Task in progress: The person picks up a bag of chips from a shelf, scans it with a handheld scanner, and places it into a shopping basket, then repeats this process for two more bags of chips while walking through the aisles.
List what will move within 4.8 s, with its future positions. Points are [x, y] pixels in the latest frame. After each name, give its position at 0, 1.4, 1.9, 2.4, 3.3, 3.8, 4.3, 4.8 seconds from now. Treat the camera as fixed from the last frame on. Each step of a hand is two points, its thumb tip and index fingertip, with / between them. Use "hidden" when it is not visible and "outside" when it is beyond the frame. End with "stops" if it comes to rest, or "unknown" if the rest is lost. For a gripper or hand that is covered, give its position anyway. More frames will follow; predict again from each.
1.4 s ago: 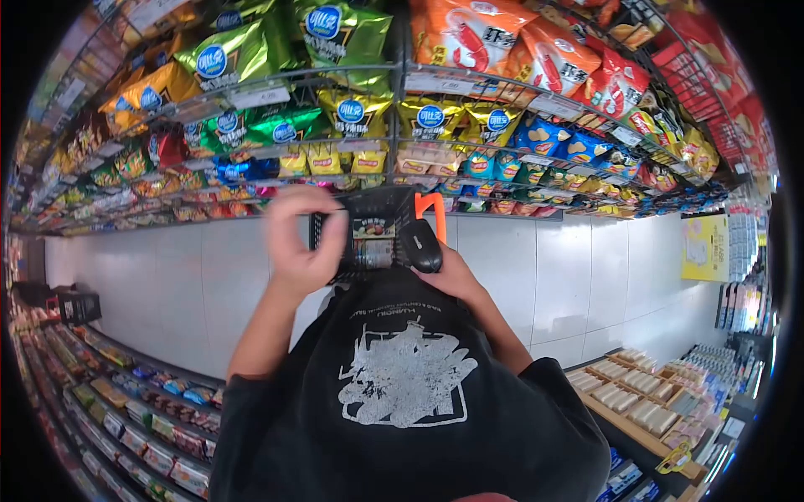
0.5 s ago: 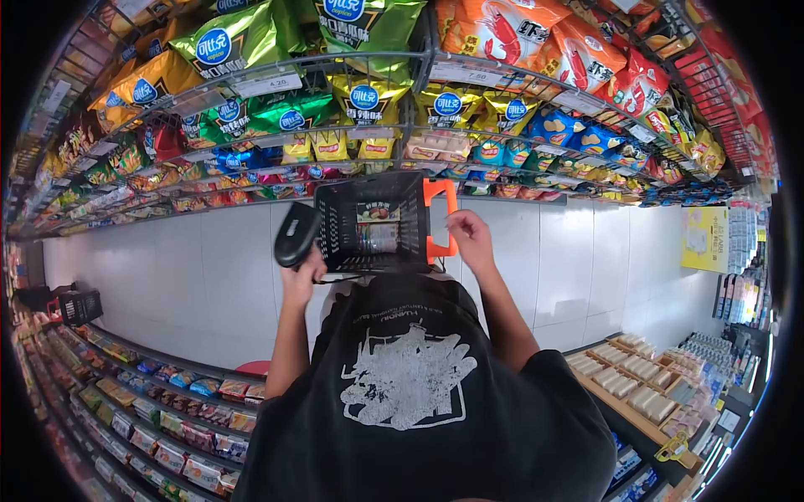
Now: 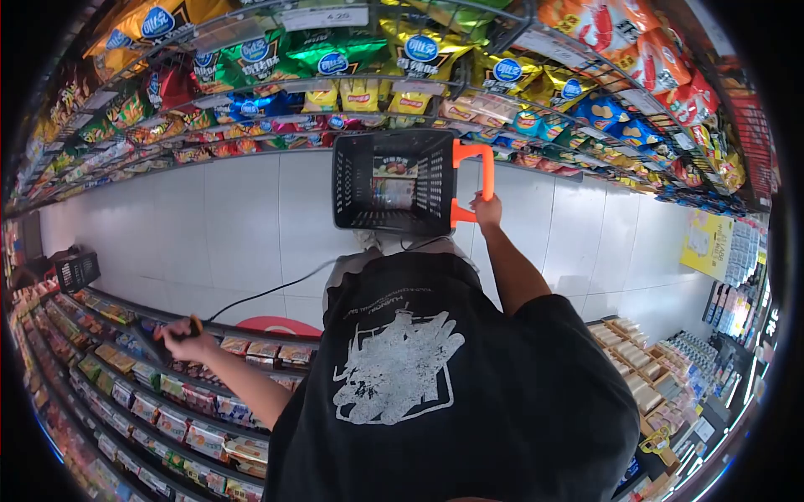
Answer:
black handheld barcode scanner: [161, 339] [107, 312] [200, 259] [285, 258] [297, 221] [329, 254] [450, 265] [502, 266]
black shopping basket with orange handle: [394, 182] [365, 206] [365, 206] [365, 206] [365, 206] [406, 193] [491, 202] [565, 215]
left hand: [163, 331]/[169, 330] [109, 332]/[100, 320] [202, 283]/[212, 255] [300, 295]/[322, 239] [314, 251]/[318, 224] [348, 279]/[345, 259] [463, 291]/[459, 271] [508, 293]/[505, 275]
right hand: [477, 194]/[476, 195] [465, 263]/[468, 259] [441, 246]/[434, 215] [330, 212]/[332, 202] [415, 205]/[416, 192] [471, 190]/[469, 194] [538, 207]/[536, 212] [603, 237]/[614, 241]

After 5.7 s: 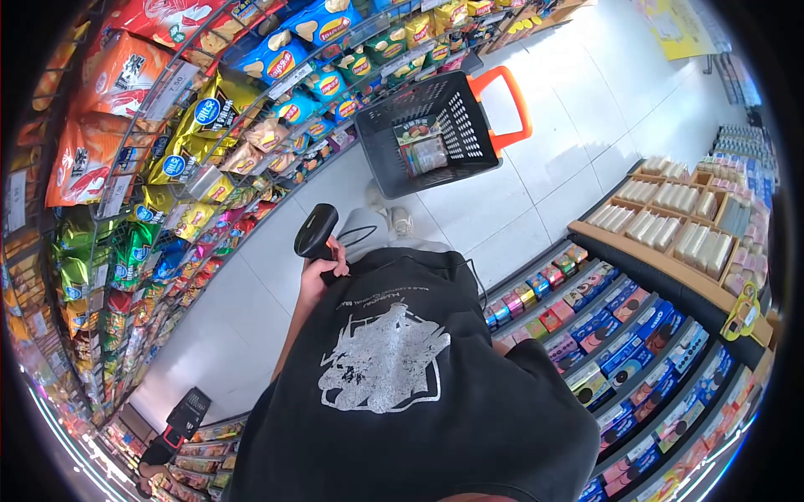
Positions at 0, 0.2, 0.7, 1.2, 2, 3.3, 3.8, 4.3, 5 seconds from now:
black handheld barcode scanner: [317, 233] [311, 200] [301, 150] [401, 148] [471, 144] [446, 179] [466, 152] [475, 152] [488, 148]
black shopping basket with orange handle: [427, 134] [427, 134] [418, 125] [461, 101] [468, 103] stops
left hand: [331, 267]/[334, 246] [324, 233]/[330, 213] [313, 177]/[319, 159] [426, 170]/[419, 155] [502, 169]/[490, 156] [478, 202]/[470, 188] [493, 183]/[488, 166] [503, 182]/[497, 165] [516, 179]/[510, 162]
right hand: [465, 312]/[467, 316] [474, 285]/[477, 291] [514, 116]/[537, 102] [534, 74]/[536, 78] outside outside outside outside outside

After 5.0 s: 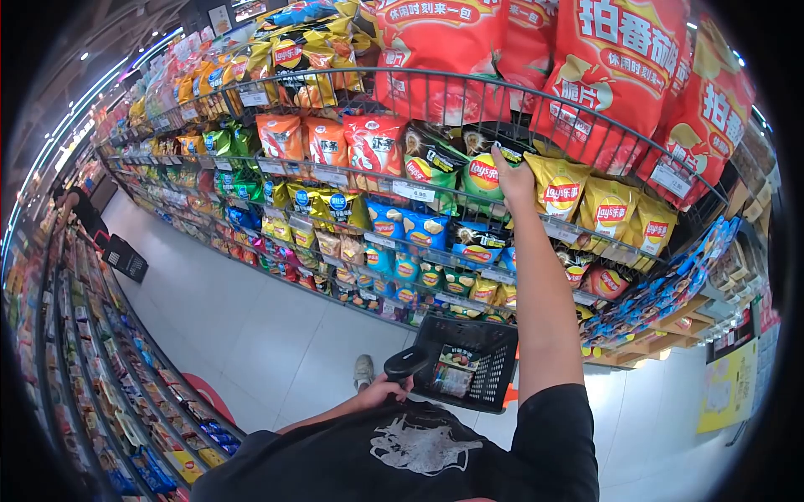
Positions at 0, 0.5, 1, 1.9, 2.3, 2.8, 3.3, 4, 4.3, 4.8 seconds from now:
black handheld barcode scanner: [406, 364] [411, 361] [416, 361] [406, 363] [401, 360] [454, 380] [435, 359] [375, 335] [379, 324] [369, 308]
green and black Lay's chip bag: [487, 167] [491, 165] [494, 173] [489, 171] [540, 290] [538, 380] [551, 298] [488, 171] [494, 173] [481, 154]
left hand: [401, 394]/[410, 384] [405, 392]/[414, 382] [409, 391]/[419, 380] [401, 392]/[410, 383] [397, 391]/[406, 382] [440, 397]/[447, 391] [428, 381]/[434, 370] [377, 358]/[381, 346] [378, 347]/[385, 334] [365, 330]/[372, 320]
right hand: [494, 150]/[504, 147] [519, 140]/[522, 157] [532, 143]/[530, 146] [523, 157]/[515, 166] [599, 265]/[575, 271] [573, 333]/[561, 357] [631, 304]/[607, 301] [516, 142]/[510, 164] [528, 144]/[515, 155] [480, 158]/[503, 147]

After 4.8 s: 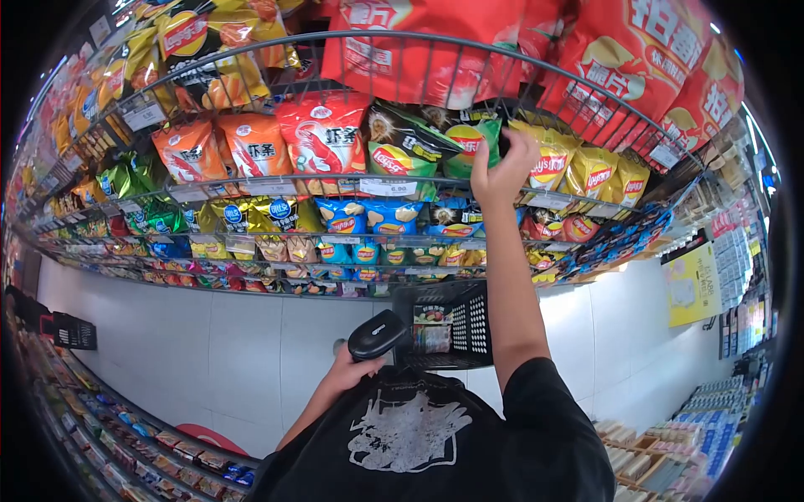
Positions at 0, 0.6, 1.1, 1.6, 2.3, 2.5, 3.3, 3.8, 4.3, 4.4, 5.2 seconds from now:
black handheld barcode scanner: [376, 336] [319, 319] [335, 307] [400, 336] [443, 374] [425, 376] [284, 401] [220, 438] [182, 414] [170, 404] [114, 345]
black shopping basket with orange handle: [442, 324] [442, 324] [442, 324] [442, 324] [446, 324] [442, 326] [351, 327] [304, 324] [260, 315] [250, 315] [205, 310]
green and black Lay's chip bag: [403, 147] [418, 140] [413, 145] [418, 149] [418, 149] [418, 149] [418, 149] [418, 149] [418, 149] [418, 149] hidden
left hand: [381, 362]/[383, 348] [323, 345]/[327, 329] [332, 332]/[339, 324] [399, 359]/[404, 349] [451, 392]/[448, 384] [433, 395]/[430, 388] [296, 417]/[294, 412] [236, 446]/[233, 438] [189, 421]/[190, 413] [177, 411]/[179, 404] [116, 354]/[118, 349]
right hand: [480, 142]/[509, 129] [446, 111]/[451, 116] [444, 132]/[478, 132] [501, 284]/[516, 274] [531, 310]/[526, 322] [527, 310]/[521, 323] [419, 314]/[416, 328] [347, 314]/[349, 324] [285, 309]/[284, 320] [271, 307]/[270, 318] [201, 299]/[208, 297]

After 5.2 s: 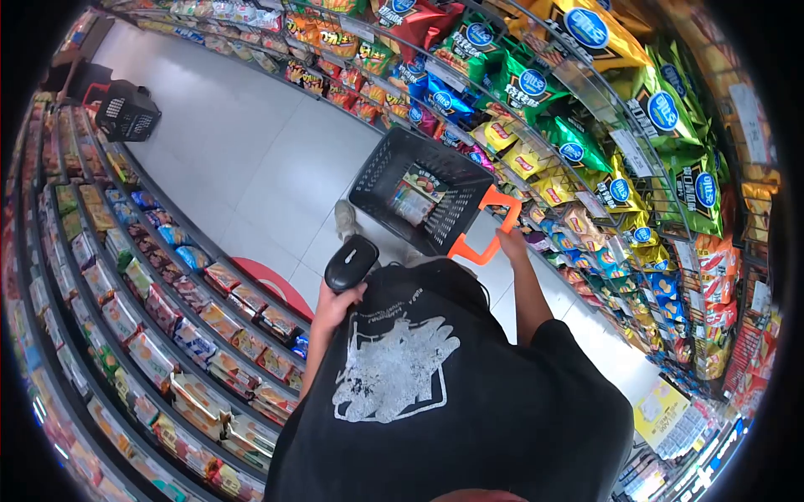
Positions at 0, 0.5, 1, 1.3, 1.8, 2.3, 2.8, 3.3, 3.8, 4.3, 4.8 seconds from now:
black handheld barcode scanner: [350, 264] [264, 178] [222, 192] [257, 186] [307, 187] [442, 190] [481, 254] [465, 271] [441, 251] [445, 258] [454, 264]
shiny blue chip bag: [448, 100] [448, 100] [439, 95] [442, 100] [433, 162] [500, 284] [509, 268] [512, 267] [551, 261] [543, 260] [534, 259]
left hand: [361, 288]/[362, 275] [268, 202]/[271, 193] [227, 211]/[227, 204] [258, 208]/[259, 203] [305, 216]/[313, 205] [440, 220]/[456, 208] [469, 302]/[488, 246] [453, 286]/[477, 252] [431, 282]/[440, 260] [434, 292]/[444, 269] [440, 294]/[447, 277]
right hand: [500, 229]/[507, 230] [436, 117]/[462, 95] [442, 104]/[455, 91] [463, 120]/[463, 118] [487, 180]/[485, 174] [563, 283]/[571, 276] [508, 248]/[496, 219] [536, 260]/[507, 231] [551, 247]/[542, 221] unknown

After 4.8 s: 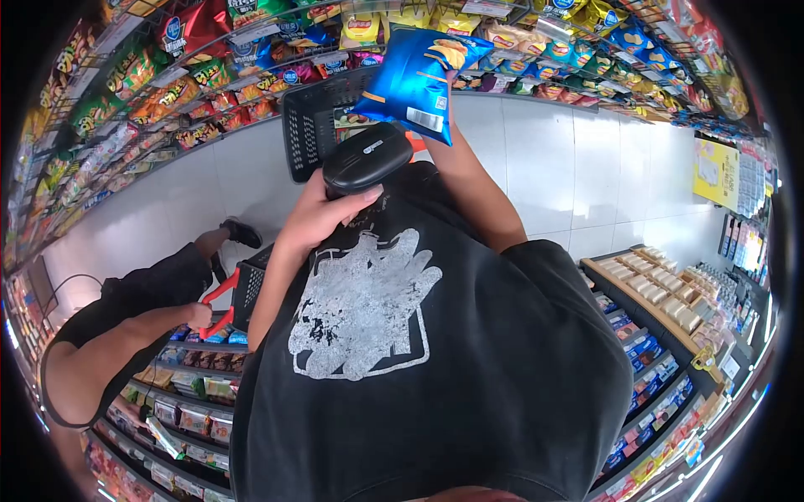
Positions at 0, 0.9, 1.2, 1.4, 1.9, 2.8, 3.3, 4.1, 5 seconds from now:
black handheld barcode scanner: [367, 159] [326, 160] [238, 205] [232, 230] [239, 253] [238, 248] [236, 234] [333, 129] [241, 142]
shiny blue chip bag: [417, 83] [367, 101] [341, 103] [330, 79] [333, 41] [312, 40] [285, 47] stops
left hand: [375, 198]/[375, 177] [341, 188]/[338, 186] [260, 215]/[265, 208] [255, 236]/[256, 228] [262, 260]/[261, 248] [261, 255]/[259, 247] [257, 242]/[256, 235] [339, 158]/[342, 146] [245, 170]/[252, 161]
right hand: [457, 69]/[402, 53] [379, 93]/[370, 77] [354, 94]/[346, 83] [340, 73]/[341, 62] [344, 35]/[372, 38] [305, 47]/[344, 41] [340, 114]/[338, 111] [449, 190]/[447, 193] [345, 187]/[341, 175]

